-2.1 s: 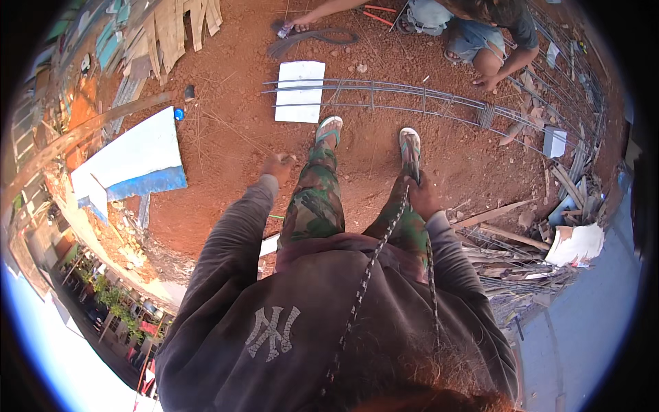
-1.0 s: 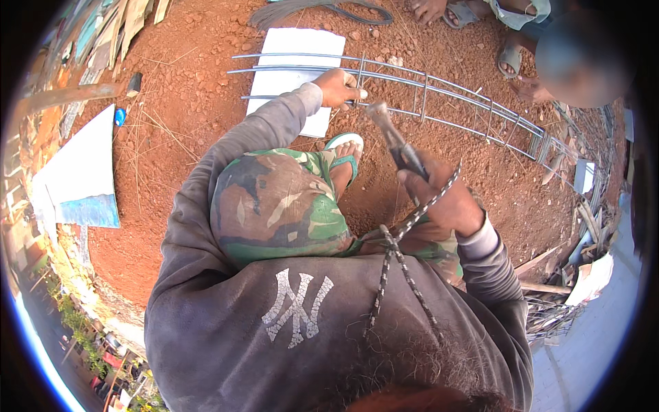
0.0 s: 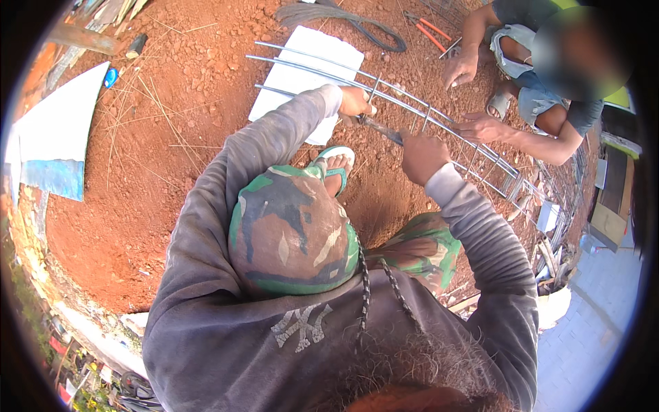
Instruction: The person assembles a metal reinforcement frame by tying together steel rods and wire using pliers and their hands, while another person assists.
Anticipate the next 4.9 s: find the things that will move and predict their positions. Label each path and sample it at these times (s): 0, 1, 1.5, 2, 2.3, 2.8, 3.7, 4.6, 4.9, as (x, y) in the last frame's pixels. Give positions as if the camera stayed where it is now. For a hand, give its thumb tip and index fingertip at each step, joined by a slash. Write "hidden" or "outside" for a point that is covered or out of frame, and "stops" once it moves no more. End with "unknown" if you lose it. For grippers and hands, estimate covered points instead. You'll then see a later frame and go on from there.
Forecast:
dark-handled metal pliers: (382, 130) (388, 143) (380, 160) (376, 163) (380, 152) (382, 144) (381, 156) (384, 152) (382, 161)
steel rebar cage frame: (425, 119) (428, 128) stops
right hand: (412, 152)/(412, 141) (397, 158)/(403, 151) (371, 171)/(377, 173) (386, 155)/(373, 176) (379, 172)/(387, 168) (390, 167)/(397, 166) (377, 163)/(383, 169) (377, 166)/(396, 172) (372, 169)/(374, 179)

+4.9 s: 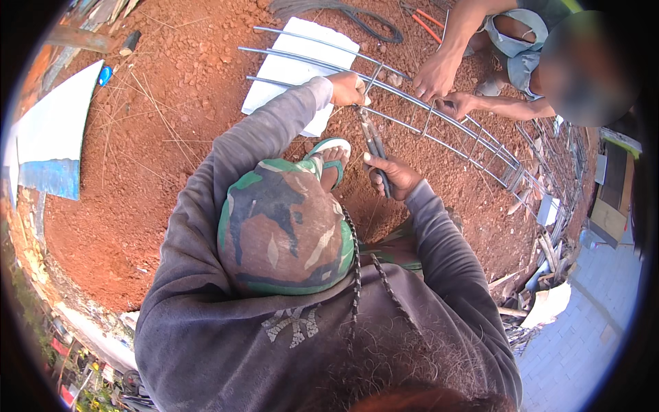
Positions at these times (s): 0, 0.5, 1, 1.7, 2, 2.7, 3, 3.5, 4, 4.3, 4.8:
dark-handled metal pliers: (375, 147) (377, 168) (369, 174) (385, 165) stops
left hand: (368, 105)/(356, 102) (367, 138)/(373, 137) (365, 103)/(361, 120) (366, 144)/(365, 144) (376, 137)/(375, 134) (354, 75)/(352, 73) (345, 85)/(347, 82) (368, 53)/(370, 44) (374, 71)/(374, 67) (376, 72)/(374, 70) (371, 66)/(355, 63)
right hand: (366, 156)/(368, 168) (372, 166)/(367, 180) (367, 183)/(364, 181) (395, 161)/(395, 154) (398, 160)/(399, 151) (366, 86)/(380, 85) (359, 98)/(365, 94) (354, 107)/(363, 100) (354, 108)/(359, 106) (357, 109)/(361, 108) (360, 106)/(364, 106)

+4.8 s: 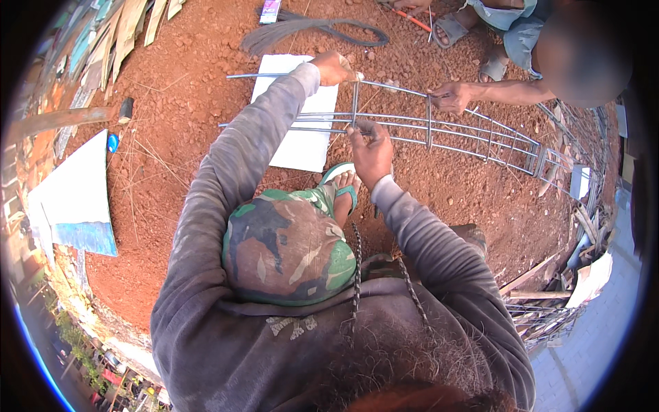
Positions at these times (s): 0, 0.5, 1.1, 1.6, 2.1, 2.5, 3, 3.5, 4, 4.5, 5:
left hand: (361, 80)/(346, 79) (362, 79)/(346, 77) (363, 80)/(341, 80) (361, 78)/(356, 75) (367, 77)/(359, 77) (363, 76)/(356, 75) (366, 80)/(360, 80) (365, 78)/(360, 78) (363, 77)/(363, 75) (363, 80)/(358, 78) (370, 79)/(370, 74)
right hand: (357, 128)/(362, 126) (359, 121)/(352, 125) (353, 109)/(345, 112) (360, 100)/(354, 104) (380, 58)/(386, 67) (374, 70)/(380, 70) (369, 86)/(368, 84) (373, 95)/(379, 87) (370, 72)/(373, 71) (374, 64)/(369, 60) (375, 58)/(368, 67)

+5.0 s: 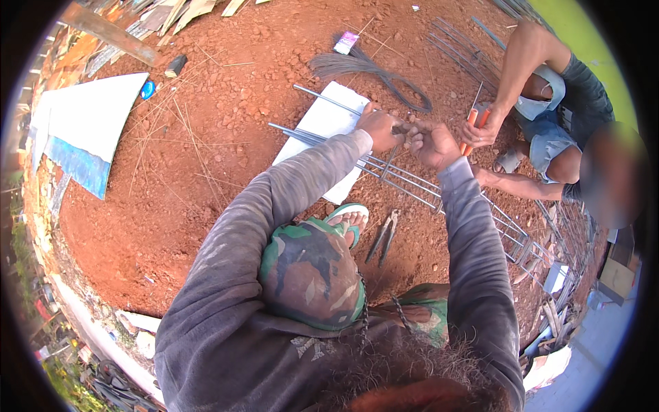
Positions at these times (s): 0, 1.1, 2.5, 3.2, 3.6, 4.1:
dark-handled metal pliers: (386, 235) (386, 232) (442, 126) (425, 127) (426, 133) (433, 138)
steel rebar cage frame: (440, 194) (440, 189) (446, 181) (438, 178) stops
right hand: (415, 121)/(407, 127) (384, 239)/(385, 245) (461, 148)/(444, 121) (454, 134)/(441, 120) (453, 153)/(454, 138) (444, 153)/(464, 155)

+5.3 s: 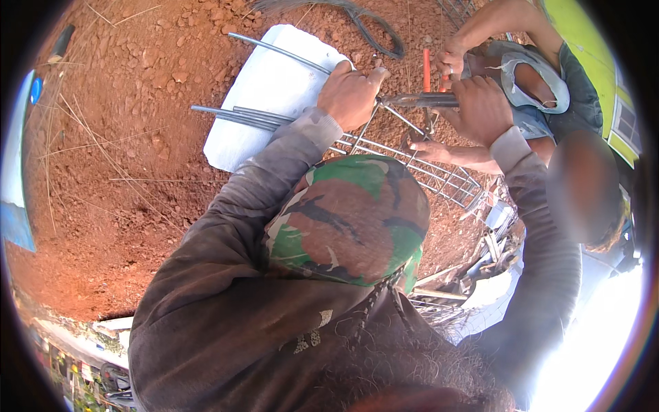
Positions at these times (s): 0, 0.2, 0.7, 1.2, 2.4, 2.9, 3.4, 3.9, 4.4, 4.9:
dark-handled metal pliers: (424, 100) (422, 113) (418, 104) (403, 139) (355, 206) stops
steel rebar cage frame: (414, 156) (415, 156) (414, 157) (415, 160) (405, 158) (404, 157) (400, 149) (405, 158) (407, 163) (410, 155)
left hand: (366, 95)/(379, 75) (367, 95)/(382, 76) (368, 98)/(380, 76) (370, 102)/(378, 89) (370, 102)/(367, 82) (373, 93)/(365, 83) (364, 84)/(355, 80) (365, 93)/(371, 86) (365, 94)/(367, 89) (369, 83)/(360, 79)
right hand: (442, 111)/(458, 89) (437, 116)/(463, 125) (442, 115)/(452, 107) (422, 175)/(415, 165) (400, 118)/(401, 103) (371, 110)/(371, 108) (368, 106)/(369, 106) (382, 93)/(374, 93) (377, 113)/(379, 113) (396, 132)/(383, 109)

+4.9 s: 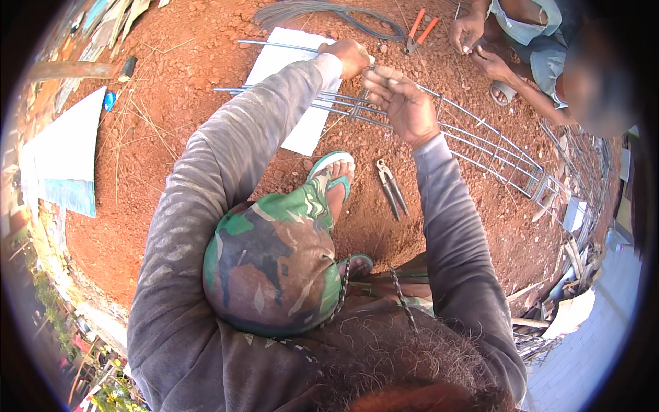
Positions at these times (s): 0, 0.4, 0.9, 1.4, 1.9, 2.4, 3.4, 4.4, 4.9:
left hand: (368, 61)/(364, 63) (349, 55)/(357, 54) (357, 46)/(356, 50) (365, 57)/(345, 61) (376, 64)/(359, 59) (367, 68)/(362, 62) (372, 65)/(368, 68) (370, 69)/(366, 68) (367, 70)/(365, 69)
right hand: (389, 84)/(373, 70) (383, 76)/(360, 60) (359, 72)/(347, 78) (350, 99)/(341, 104) (358, 89)/(351, 96) (382, 64)/(380, 66) (378, 82)/(381, 80) (380, 55)/(383, 55) (379, 71)/(382, 75)

